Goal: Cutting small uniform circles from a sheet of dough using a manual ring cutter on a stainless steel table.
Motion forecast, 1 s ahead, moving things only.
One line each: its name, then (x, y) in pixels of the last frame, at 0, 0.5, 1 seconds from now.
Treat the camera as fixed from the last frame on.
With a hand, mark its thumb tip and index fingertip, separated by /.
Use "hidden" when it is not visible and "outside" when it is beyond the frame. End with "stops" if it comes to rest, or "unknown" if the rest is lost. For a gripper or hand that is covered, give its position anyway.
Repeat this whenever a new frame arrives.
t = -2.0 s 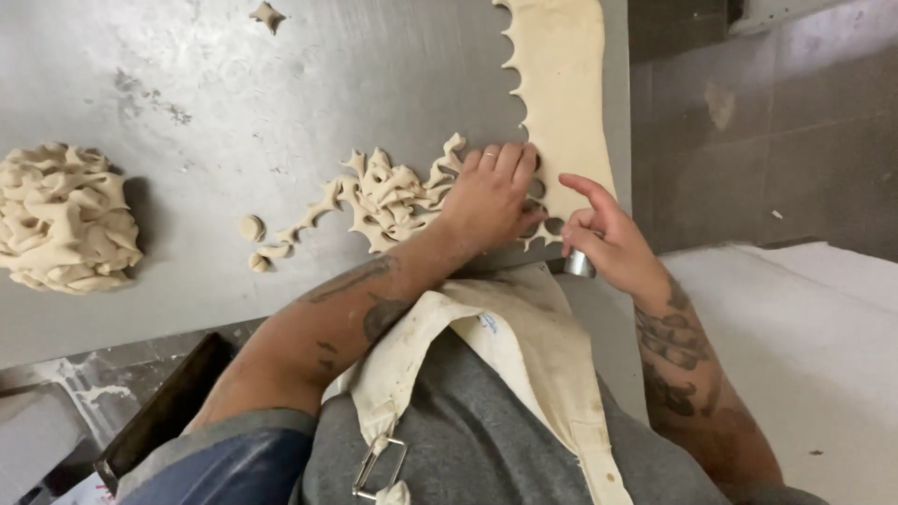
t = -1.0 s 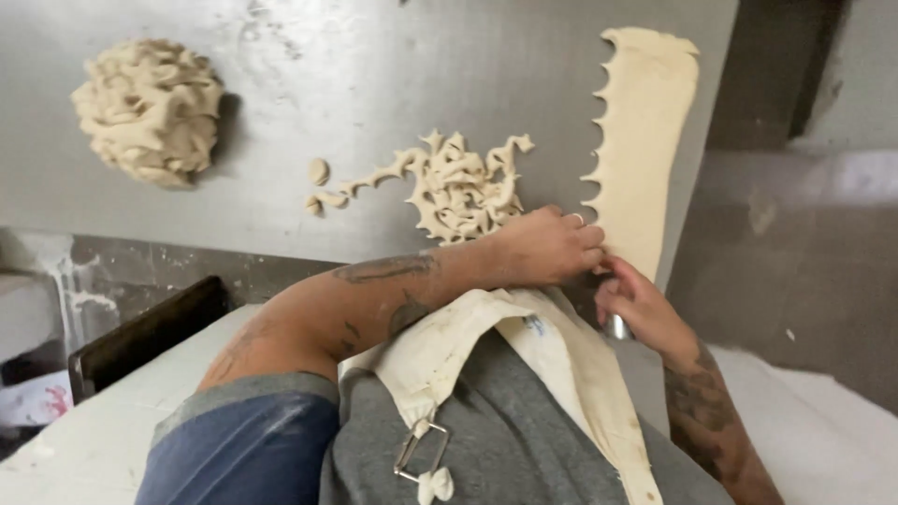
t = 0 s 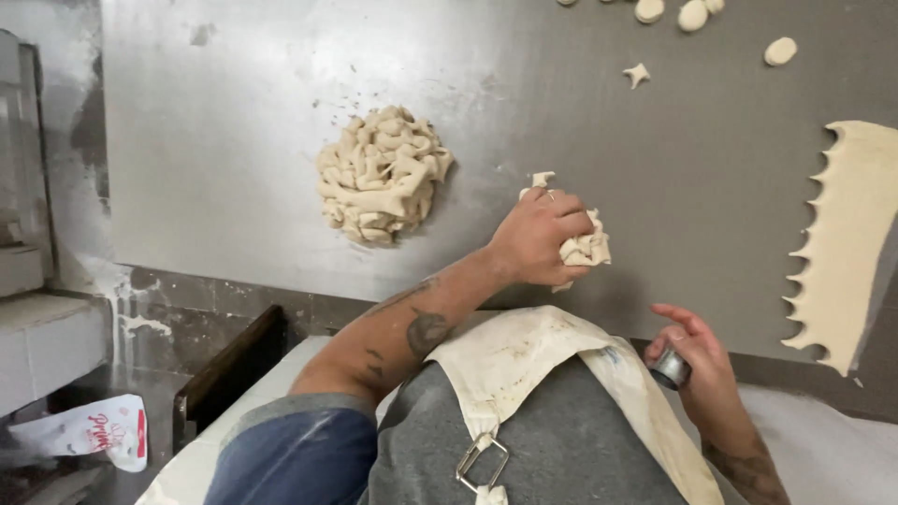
metal ring cutter: (669, 369) (648, 192) (524, 215)
large lump of dough scraps: (382, 174) (395, 170) (401, 193)
left hand: (589, 270)/(587, 236) (428, 235)/(416, 171) (333, 174)/(358, 134)
right hand: (670, 328)/(653, 308) (632, 154)/(649, 135) (495, 188)/(500, 165)

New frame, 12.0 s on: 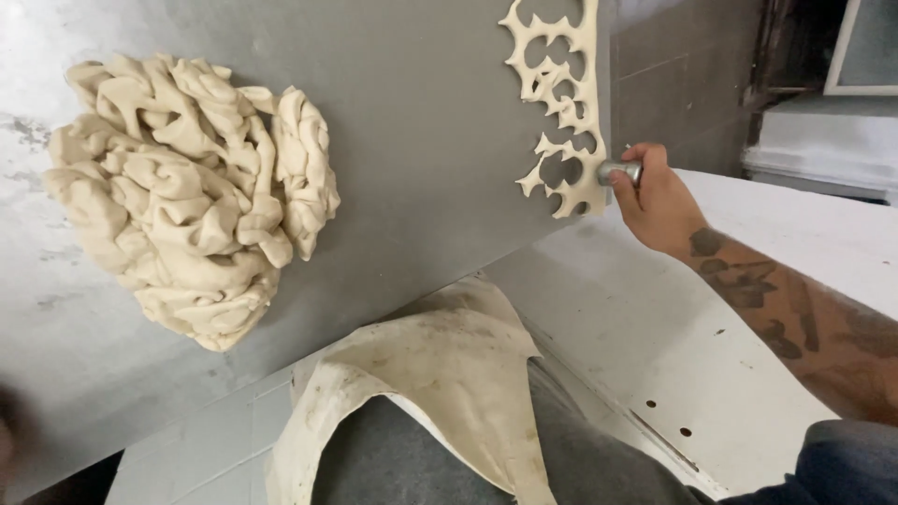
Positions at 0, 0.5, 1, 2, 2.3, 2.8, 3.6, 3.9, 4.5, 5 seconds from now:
metal ring cutter: (619, 173) (623, 170) (595, 185) (772, 336) (694, 276) (688, 180) (546, 193) (509, 152) (491, 151) (491, 151)
large lump of dough scraps: (194, 196) (194, 196) (194, 196) (194, 196) (194, 196) (194, 196) (194, 196) (211, 178) (236, 178) (188, 127)
scalloped strip of dough sheet: (561, 101) (561, 101) (561, 101) (561, 101) (561, 101) (547, 96) (410, 127) (313, 179) hidden hidden
right hand: (614, 181)/(630, 165) (645, 155)/(639, 160) (627, 192)/(625, 205) (601, 314)/(622, 242) (594, 276)/(552, 250) (655, 164)/(622, 166) (522, 170)/(501, 162) (471, 148)/(491, 118) (329, 228)/(324, 85) (266, 150)/(258, 94)

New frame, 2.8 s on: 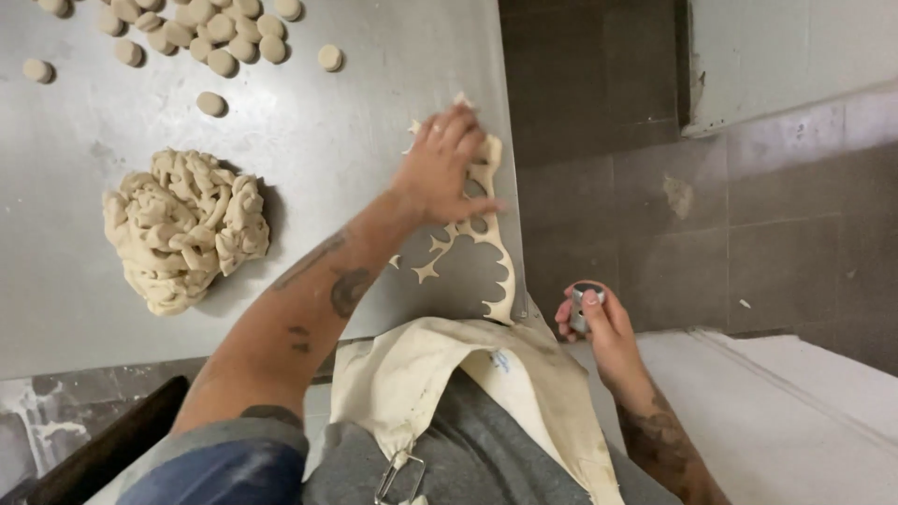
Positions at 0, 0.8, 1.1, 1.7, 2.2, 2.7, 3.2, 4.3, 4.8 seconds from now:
metal ring cutter: (584, 307) (423, 279) (411, 243) (374, 235) stops
large lump of dough scraps: (182, 227) (182, 227) (192, 213) (227, 221) (237, 190) (158, 192) (153, 302) outside outside
scalloped strip of dough sheet: (474, 210) (352, 212) (250, 225) hidden hidden hidden hidden hidden hidden
left hand: (508, 207)/(481, 137) (314, 222)/(306, 209) (224, 246)/(210, 225) (157, 327)/(122, 251) (220, 200)/(212, 188) (193, 254)/(149, 196) (175, 340)/(182, 270) outside outside
right hand: (587, 291)/(567, 287) (440, 263)/(438, 256) (415, 240)/(442, 221) (324, 279)/(333, 181) (306, 217)/(309, 182) (261, 258)/(244, 171) (256, 267)/(254, 239) (26, 307)/(31, 281) (351, 285)/(349, 273)

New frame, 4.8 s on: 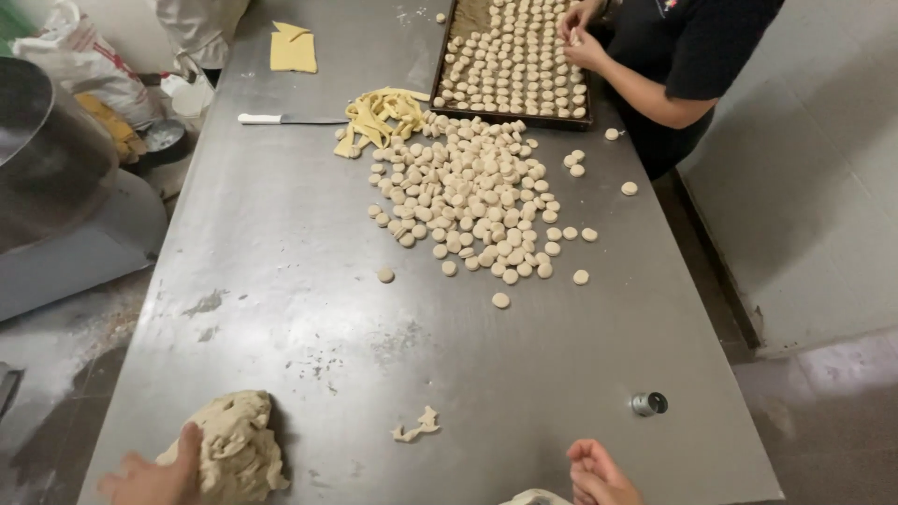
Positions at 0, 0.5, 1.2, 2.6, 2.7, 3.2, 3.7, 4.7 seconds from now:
left hand: (192, 422)/(136, 477) (258, 397)/(210, 401) (511, 422)/(503, 394) (281, 421)/(275, 414) (298, 415)/(289, 413) outside outside (572, 436)/(601, 414)
right hand: (573, 472)/(570, 460) (630, 466)/(628, 460) (821, 479)/(870, 461) outside outside outside outside outside

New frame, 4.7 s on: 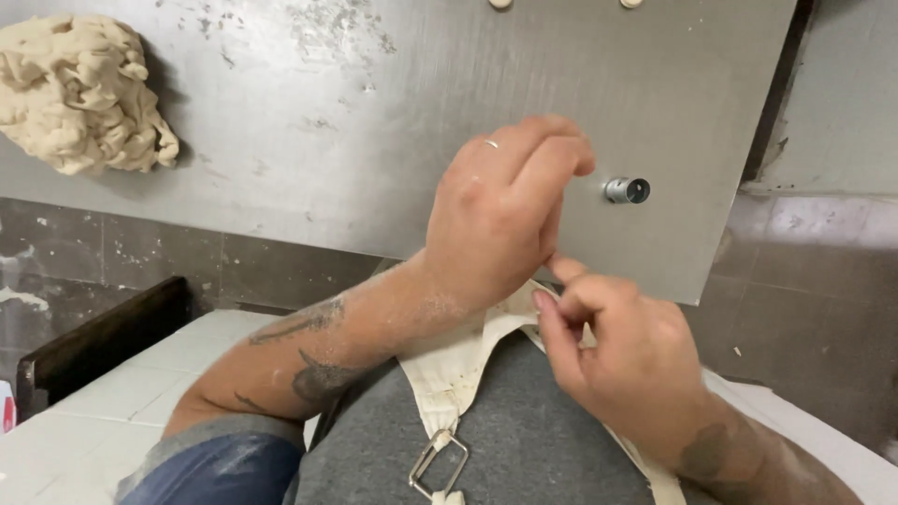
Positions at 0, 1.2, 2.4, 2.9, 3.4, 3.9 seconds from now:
metal ring cutter: (627, 191) (627, 191) (627, 191) (448, 237) (265, 94) (432, 235)
left hand: (518, 185)/(572, 164) (522, 370)/(512, 374) (477, 338)/(464, 310) (458, 234)/(454, 224) (264, 102)/(255, 78) (421, 248)/(447, 213)
right hand: (553, 302)/(580, 335) (550, 387)/(613, 415) (620, 232)/(652, 217) (522, 227)/(514, 200) (533, 253)/(525, 248) (475, 281)/(486, 249)

